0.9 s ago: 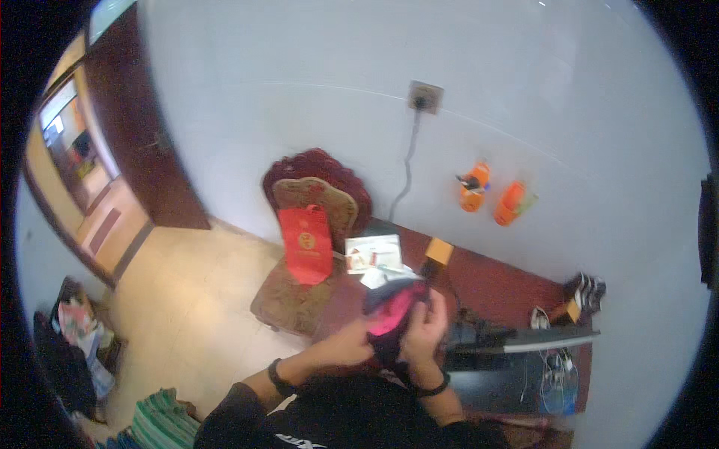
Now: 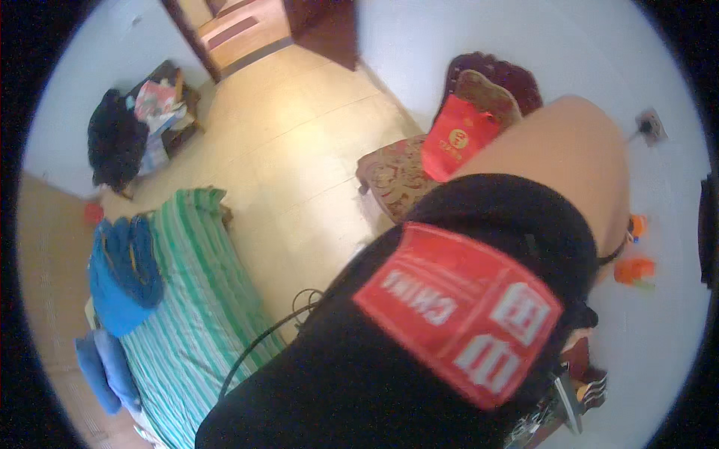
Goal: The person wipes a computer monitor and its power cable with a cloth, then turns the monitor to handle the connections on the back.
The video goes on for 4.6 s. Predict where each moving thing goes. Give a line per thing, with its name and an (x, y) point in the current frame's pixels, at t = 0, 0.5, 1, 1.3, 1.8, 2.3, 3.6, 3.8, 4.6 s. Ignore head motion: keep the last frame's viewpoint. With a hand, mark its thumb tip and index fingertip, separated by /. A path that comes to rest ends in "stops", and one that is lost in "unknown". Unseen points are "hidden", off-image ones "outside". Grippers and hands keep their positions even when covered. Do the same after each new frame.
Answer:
pink and navy cloth: (518, 306) (517, 319) (520, 332) (524, 335) (512, 332) (523, 327) (498, 318) (503, 310) (479, 241)
left hand: (596, 282)/(599, 281) (547, 265)/(554, 265) (548, 261)/(555, 260) (545, 267)/(553, 264) (541, 302)/(549, 298) (526, 344)/(537, 339) (506, 338)/(518, 327) (512, 340)/(525, 329) (460, 118)/(481, 119)
right hand: (576, 306)/(580, 294) (548, 326)/(567, 329) (565, 351)/(541, 316) (561, 344)/(565, 325) (538, 338)/(548, 326) (551, 336)/(555, 320) (535, 320)/(529, 305) (535, 312)/(510, 294) (504, 241)/(501, 230)

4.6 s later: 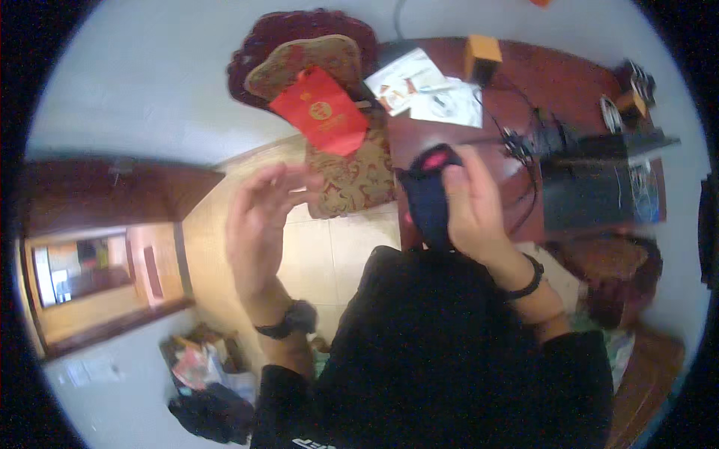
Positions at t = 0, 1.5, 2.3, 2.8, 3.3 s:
pink and navy cloth: (428, 196) (375, 168) (375, 151) (339, 149) (371, 158)
black power cable: (526, 213) (526, 213) (413, 173) (415, 174) (403, 200)
left hand: (258, 204)/(266, 160) (385, 166)/(386, 152) (366, 157)/(369, 136) (325, 134)/(338, 117) (343, 139)/(359, 120)
right hand: (442, 166)/(429, 157) (423, 131)/(425, 124) (400, 181)/(391, 192) (422, 172)/(408, 192) (412, 207)/(406, 231)

